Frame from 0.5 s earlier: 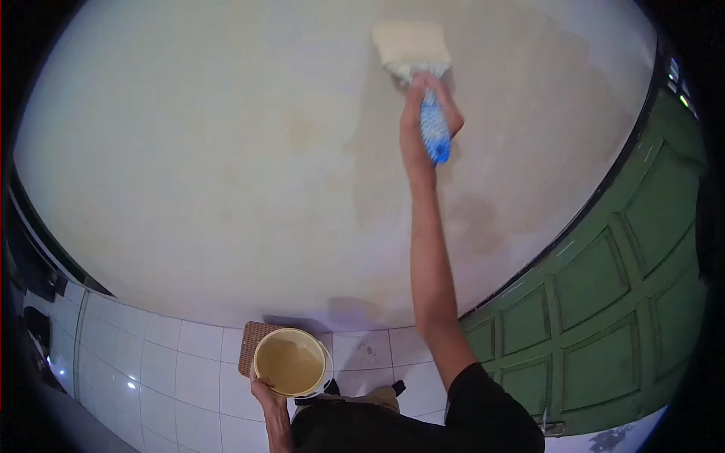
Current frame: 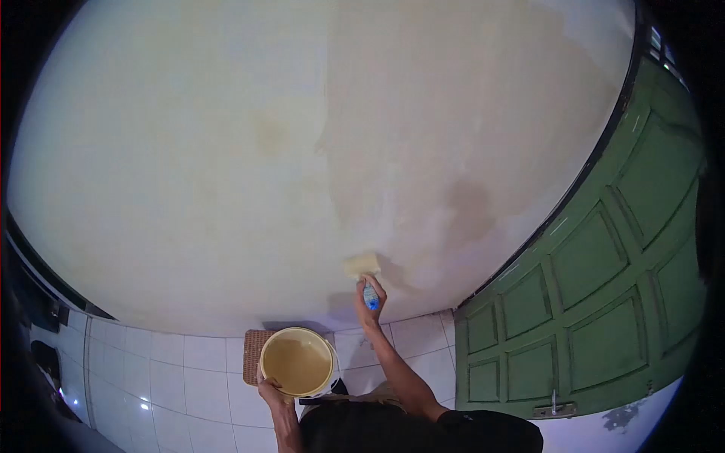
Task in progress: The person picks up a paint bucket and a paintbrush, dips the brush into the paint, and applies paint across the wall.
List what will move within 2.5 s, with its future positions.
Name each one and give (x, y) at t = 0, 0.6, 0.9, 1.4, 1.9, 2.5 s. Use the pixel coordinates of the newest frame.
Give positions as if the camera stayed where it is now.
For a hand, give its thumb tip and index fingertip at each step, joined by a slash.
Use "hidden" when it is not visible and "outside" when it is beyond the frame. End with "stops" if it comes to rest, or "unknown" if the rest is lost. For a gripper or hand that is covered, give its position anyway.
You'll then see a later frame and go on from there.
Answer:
wide paintbrush with blue and white handle: (366, 280) (432, 64) (415, 130) (393, 204) (409, 269) (560, 69)
left hand: (276, 381)/(269, 360) (277, 381)/(266, 355) (281, 381)/(270, 354) (281, 371)/(276, 349) (287, 375)/(282, 349) (283, 373)/(281, 352)
right hand: (364, 277)/(364, 273) (429, 50)/(422, 56) outside (390, 212)/(388, 210) (403, 269)/(405, 269) (543, 29)/(537, 22)

